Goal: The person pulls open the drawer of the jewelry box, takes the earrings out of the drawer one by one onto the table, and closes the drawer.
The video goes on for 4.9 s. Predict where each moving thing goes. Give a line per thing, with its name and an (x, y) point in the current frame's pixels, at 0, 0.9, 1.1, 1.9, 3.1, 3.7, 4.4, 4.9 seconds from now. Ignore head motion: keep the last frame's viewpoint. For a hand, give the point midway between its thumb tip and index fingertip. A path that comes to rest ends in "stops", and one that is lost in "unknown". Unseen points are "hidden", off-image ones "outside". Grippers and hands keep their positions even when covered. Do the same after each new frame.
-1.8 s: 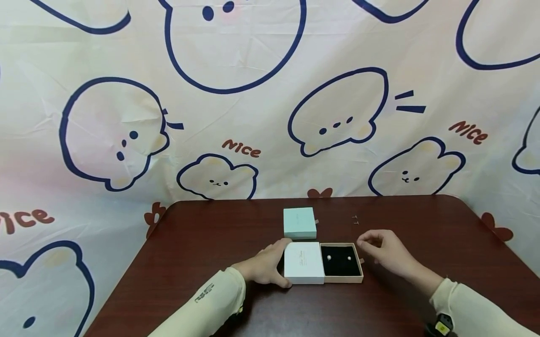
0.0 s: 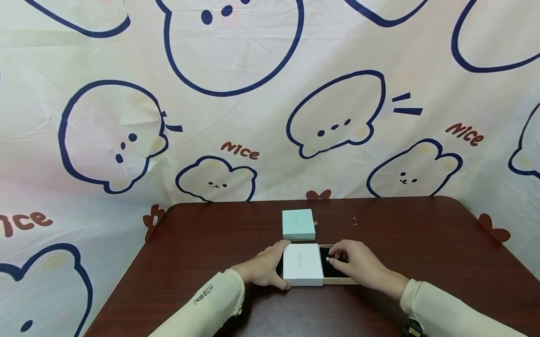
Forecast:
pearl stud earring: (328, 259) (328, 259) (328, 259) (328, 259) (328, 259) (329, 256) (334, 251) (339, 248)
right hand: (324, 259) (322, 262) (322, 261) (322, 261) (323, 260) (324, 257) (329, 253) (334, 249)

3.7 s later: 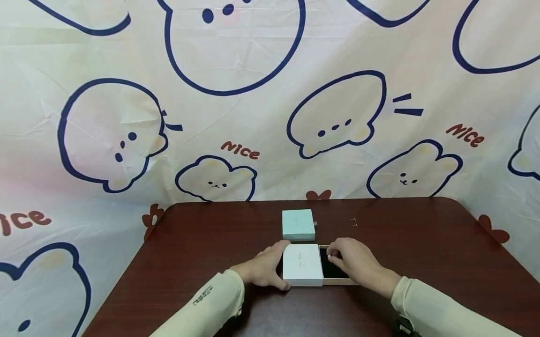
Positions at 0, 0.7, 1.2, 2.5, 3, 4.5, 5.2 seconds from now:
pearl stud earring: (329, 256) (334, 251) (340, 248) (351, 239) (358, 238) (365, 247) (366, 251)
right hand: (324, 258) (329, 254) (334, 250) (345, 241) (352, 240) (359, 249) (360, 251)

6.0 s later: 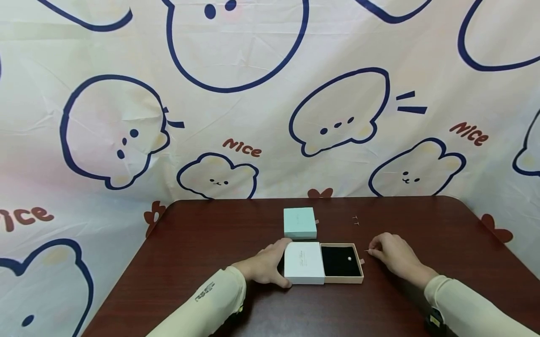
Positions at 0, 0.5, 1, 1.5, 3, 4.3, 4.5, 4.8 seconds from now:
right hand: (364, 252) (364, 252) (364, 252) (363, 251) (361, 246) (348, 251) (345, 257) (343, 259)

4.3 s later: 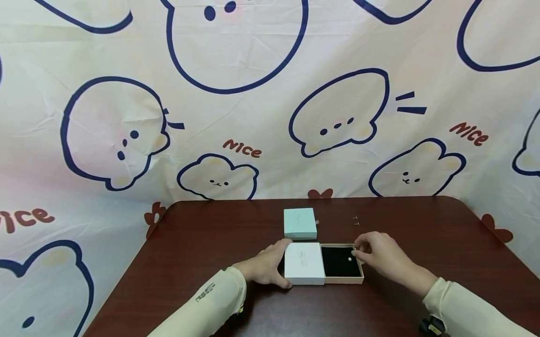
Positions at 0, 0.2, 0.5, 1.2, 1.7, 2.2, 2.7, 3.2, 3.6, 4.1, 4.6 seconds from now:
right hand: (348, 252) (345, 257) (343, 260) (343, 262) (343, 261) (344, 262) (344, 261) (344, 260) (345, 258) stops

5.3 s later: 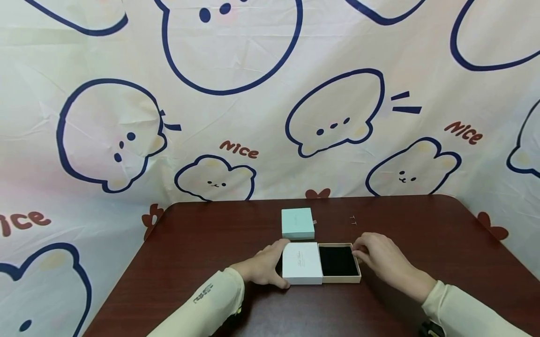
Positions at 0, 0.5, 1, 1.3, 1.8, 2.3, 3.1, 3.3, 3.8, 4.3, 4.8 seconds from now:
pearl stud earring: (354, 251) (357, 250) (358, 248) (360, 248) (363, 251) (364, 251) (365, 256) (365, 259) stops
right hand: (348, 253) (351, 251) (353, 250) (354, 250) (357, 252) (358, 253) (360, 258) (359, 261) stops

